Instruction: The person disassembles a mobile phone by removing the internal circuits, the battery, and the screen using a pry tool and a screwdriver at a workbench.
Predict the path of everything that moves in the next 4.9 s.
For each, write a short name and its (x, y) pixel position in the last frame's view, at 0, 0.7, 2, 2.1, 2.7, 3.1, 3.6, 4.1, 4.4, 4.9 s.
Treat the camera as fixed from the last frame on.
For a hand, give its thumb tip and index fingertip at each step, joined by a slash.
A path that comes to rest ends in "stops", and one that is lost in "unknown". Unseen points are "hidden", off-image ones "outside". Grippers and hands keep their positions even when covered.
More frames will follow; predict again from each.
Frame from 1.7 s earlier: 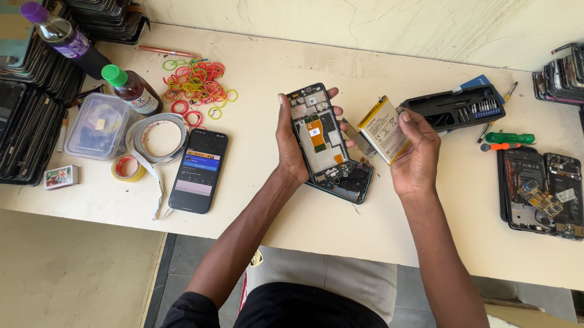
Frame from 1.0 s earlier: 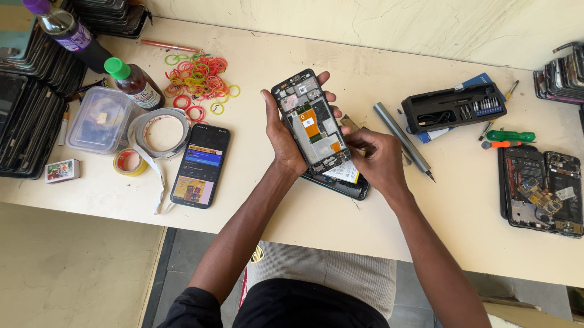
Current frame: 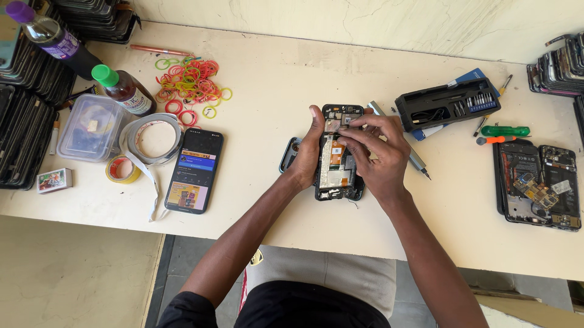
opened phone frame with orange flex cable: (339, 152) (320, 133) (332, 154) (333, 153) (334, 158) (332, 154) (328, 153) (337, 156) (342, 161) (335, 154)
left hand: (313, 113)/(355, 125) (272, 96)/(338, 84) (263, 89)/(331, 81) (319, 102)/(360, 109) (332, 111)/(361, 139) (332, 109)/(362, 107) (337, 113)/(346, 102) (341, 133)/(360, 102) (348, 140)/(367, 93) (335, 117)/(360, 104)
right hand: (342, 139)/(343, 129) (342, 145)/(345, 145) (366, 125)/(363, 97) (364, 126)/(362, 103) (353, 128)/(357, 119) (337, 142)/(339, 138) (441, 100)/(419, 112) (364, 148)/(367, 136) (368, 139)/(372, 134) (419, 99)/(418, 98)

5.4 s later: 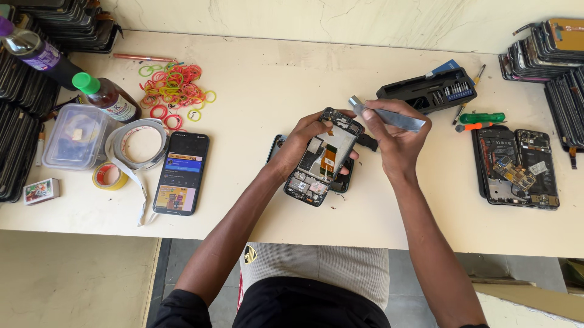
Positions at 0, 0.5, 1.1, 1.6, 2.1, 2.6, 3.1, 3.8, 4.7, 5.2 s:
flat metal pry tool: (394, 118) (381, 127) (352, 125) (346, 124) (346, 122) (374, 105) (386, 121) (367, 138) (373, 131) (377, 129)
left hand: (331, 125)/(352, 115) (336, 127)/(329, 116) (340, 114)/(346, 110) (337, 121)/(343, 111) (336, 120)/(344, 99) (335, 130)/(345, 107) (329, 122)/(340, 121) (332, 128)/(343, 131) (335, 129)/(345, 135) (331, 135)/(340, 126)
right hand: (367, 113)/(369, 106) (355, 120)/(357, 115) (350, 137)/(353, 129) (337, 202)/(342, 183) (376, 119)/(382, 103) (358, 117)/(366, 111) (357, 115)/(360, 109) (341, 122)/(346, 117) (343, 124)/(348, 119) (347, 123)/(352, 118)

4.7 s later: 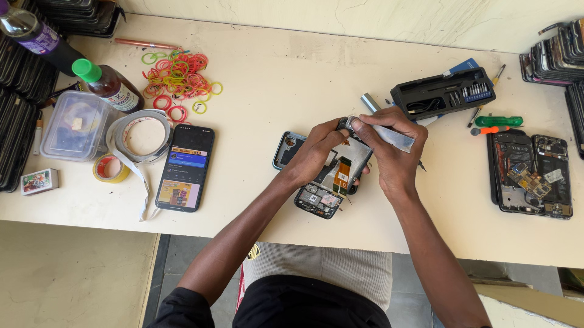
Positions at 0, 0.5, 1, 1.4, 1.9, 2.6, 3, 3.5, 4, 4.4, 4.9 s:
opened phone frame with orange flex cable: (334, 169) (335, 171) (336, 167) (333, 170) (337, 169) (338, 177) (344, 171) (331, 151) (390, 158) (424, 163) (346, 162)
flat metal pry tool: (387, 136) (391, 134) (376, 156) (389, 138) (393, 137) (393, 134) (414, 123) (372, 158) hidden hidden hidden
orange screwdriver: (491, 129) (491, 129) (491, 129) (491, 129) (491, 129) (491, 129) (491, 129) (491, 129) (491, 129) (482, 136) (419, 112)
left hand: (346, 131)/(355, 137) (341, 137)/(350, 127) (344, 139)/(351, 140) (348, 134)/(352, 140) (348, 140)/(364, 137) (347, 144)/(363, 138) (349, 141)/(365, 126) (330, 118)/(350, 99) (397, 122)/(409, 108) (440, 126)/(452, 112) (343, 107)/(377, 113)
right hand: (355, 126)/(360, 122) (359, 126)/(364, 121) (353, 133)/(358, 130) (355, 130)/(361, 124) (357, 129)/(364, 122) (360, 130)/(365, 123) (381, 114)/(389, 102) (373, 146)/(362, 139) (494, 137)/(493, 123) (483, 143)/(481, 131) (408, 115)/(419, 105)

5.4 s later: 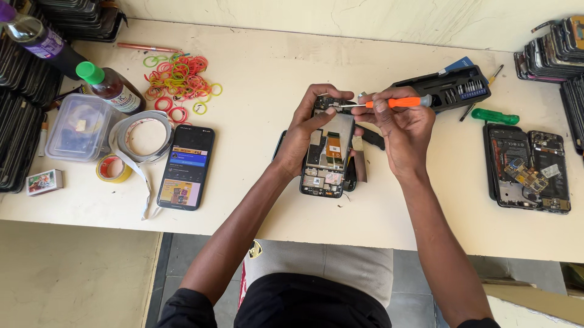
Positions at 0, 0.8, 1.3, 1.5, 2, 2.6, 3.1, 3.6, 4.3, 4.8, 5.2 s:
opened phone frame with orange flex cable: (328, 148) (335, 151) (332, 143) (334, 142) (335, 146) (338, 151) (336, 146) (336, 147) (335, 154) (339, 150) (341, 152)
orange screwdriver: (391, 103) (399, 114) (371, 124) (372, 127) (380, 131) (380, 127) (380, 132) (376, 138) (376, 137) (379, 131) (405, 114)
left hand: (333, 110)/(338, 96) (348, 112)/(348, 119) (329, 120)/(339, 75) (331, 125)/(346, 81) (352, 120)/(354, 104) (346, 117)/(353, 107) (350, 121)/(353, 103) (348, 121)/(353, 104) (339, 126)/(346, 109) (342, 127)/(349, 105) (338, 118)/(353, 96)
right hand: (378, 102)/(375, 99) (386, 112)/(386, 108) (354, 124)/(360, 118) (355, 126)/(362, 121) (361, 131)/(367, 124) (362, 129)/(372, 128) (362, 131)/(372, 125) (362, 136)/(365, 130) (357, 136)/(368, 135) (365, 129)/(376, 130) (389, 111)/(401, 111)

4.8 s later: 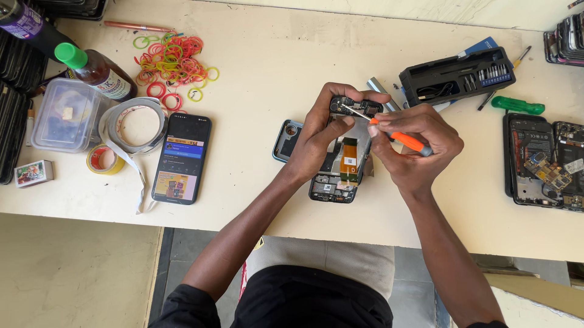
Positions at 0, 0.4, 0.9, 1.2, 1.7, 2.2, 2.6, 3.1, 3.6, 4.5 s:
opened phone frame with orange flex cable: (345, 149) (346, 151) (339, 146) (336, 136) (348, 152) (344, 152) (342, 152) (343, 155) stops
orange screwdriver: (392, 133) (423, 114) (406, 111) (375, 142) (382, 148) stops
black-handled pry knife: (386, 132) (386, 132) (386, 132) (386, 132) (384, 108) (425, 113) (401, 132) (404, 138) (403, 136) (396, 143)
left hand: (348, 123)/(357, 99) (344, 113)/(362, 88) (329, 102)/(331, 92) (326, 87)/(346, 87) (356, 115)/(352, 108) (361, 122)/(348, 114) (362, 119)/(348, 108) (360, 119)/(356, 116) (359, 124)/(354, 119) (360, 124)/(351, 118)
right hand: (374, 125)/(387, 127) (403, 106)/(416, 106) (392, 107)/(396, 99) (368, 123)/(374, 117) (394, 112)/(396, 102) (403, 103)/(395, 94) (368, 118)/(377, 104) (371, 116)/(381, 108) (367, 120)/(375, 116) (364, 121)/(372, 123)

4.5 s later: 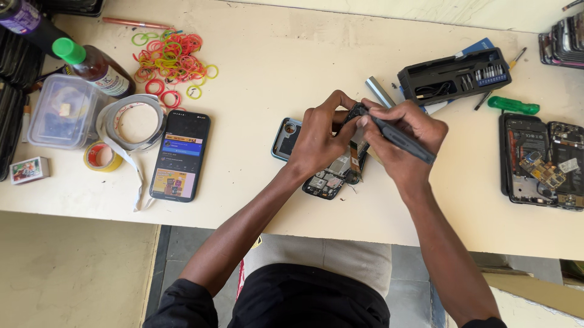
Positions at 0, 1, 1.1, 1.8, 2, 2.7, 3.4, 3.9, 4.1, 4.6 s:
black-handled pry knife: (399, 138) (422, 125) (422, 124) (419, 118) (417, 116) (409, 132) (407, 135) (413, 138) (416, 137) (414, 133)
left hand: (360, 121)/(351, 115) (366, 127)/(357, 117) (366, 129)/(358, 117) (367, 130)/(360, 123) (367, 129)/(363, 122) (361, 123)/(360, 111) (358, 138)/(356, 114) (352, 166)/(378, 93) (357, 165)/(385, 92) (359, 159)/(381, 94)
right hand: (365, 118)/(373, 120) (374, 119)/(383, 117) (374, 119)/(383, 115) (379, 120)/(389, 112) (378, 120)/(389, 113) (370, 120)/(380, 109) (367, 122)/(379, 111) (372, 119)/(383, 109) stops

